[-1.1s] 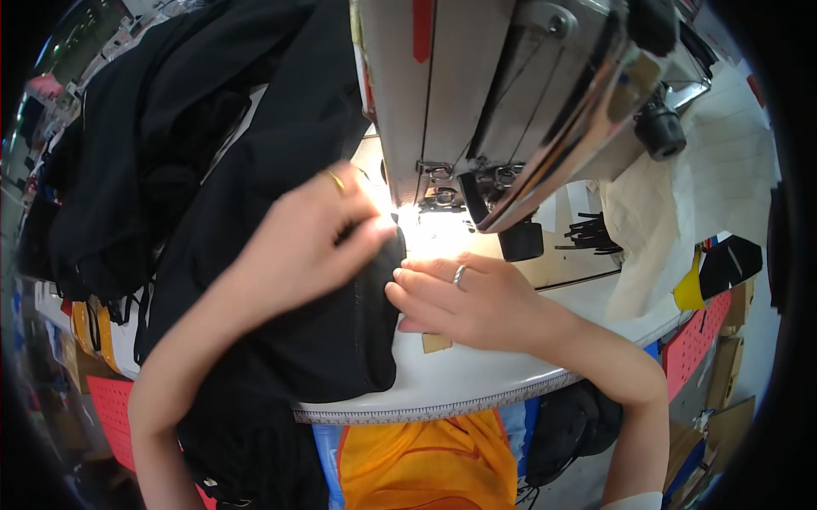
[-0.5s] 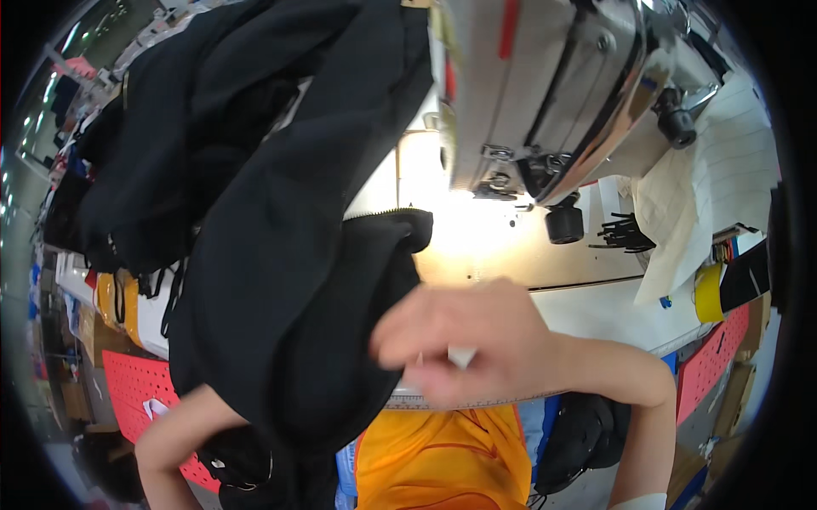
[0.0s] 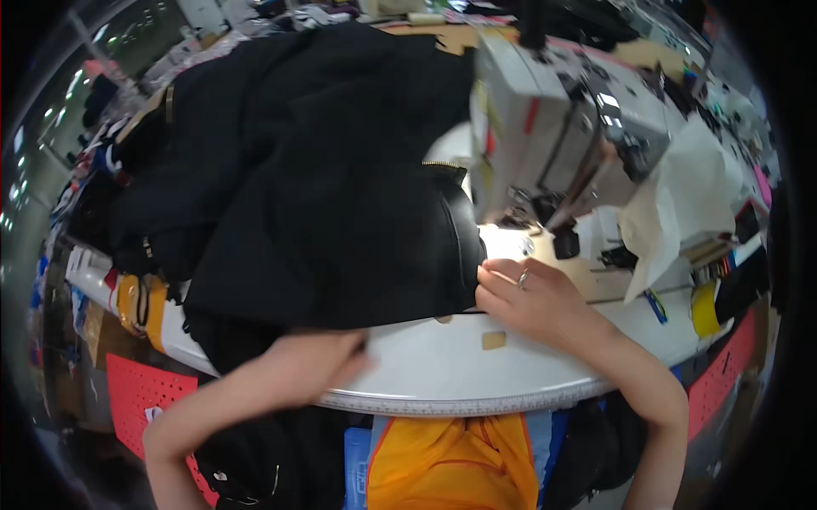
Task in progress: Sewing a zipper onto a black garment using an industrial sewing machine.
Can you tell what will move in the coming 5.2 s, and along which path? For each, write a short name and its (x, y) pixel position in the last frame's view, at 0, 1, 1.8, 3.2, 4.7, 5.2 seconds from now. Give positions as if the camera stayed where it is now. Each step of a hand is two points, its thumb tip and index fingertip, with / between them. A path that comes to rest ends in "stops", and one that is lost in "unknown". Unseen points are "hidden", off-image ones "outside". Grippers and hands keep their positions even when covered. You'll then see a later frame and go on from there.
black zippered garment: (338, 217) (329, 189) (335, 219) stops
thin black cord: hidden hidden (616, 289) (546, 422) (485, 394) (414, 358)
left hand: (358, 362)/(367, 327) (443, 281)/(453, 256) (453, 325)/(486, 299) (510, 410)/(522, 394) (496, 373)/(496, 343) (455, 279)/(476, 265)
right hand: (489, 300)/(482, 292) (496, 298)/(485, 281) (587, 335)/(590, 308) (515, 384)/(569, 316) (501, 384)/(503, 362) (503, 307)/(487, 277)

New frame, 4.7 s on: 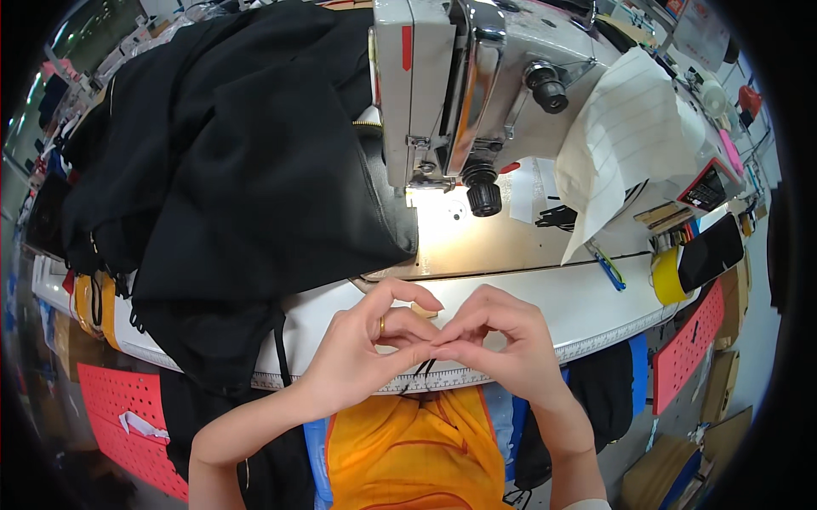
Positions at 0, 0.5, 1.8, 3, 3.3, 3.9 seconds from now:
black zippered garment: (268, 191) (268, 191) (271, 159) (266, 164) (260, 171) (232, 201)
thin black cord: (425, 368) (348, 332) (330, 325) (339, 334) (344, 334) hidden
left hand: (436, 346)/(434, 314) (386, 246)/(407, 230) (379, 215)/(384, 208) (395, 252)/(390, 230) (391, 249)/(385, 228) (381, 259)/(378, 230)
right hand: (443, 358)/(442, 333) (444, 275)/(423, 243) (443, 273)/(413, 238) (458, 238)/(459, 217) (464, 238)/(452, 209) (480, 222)/(467, 213)

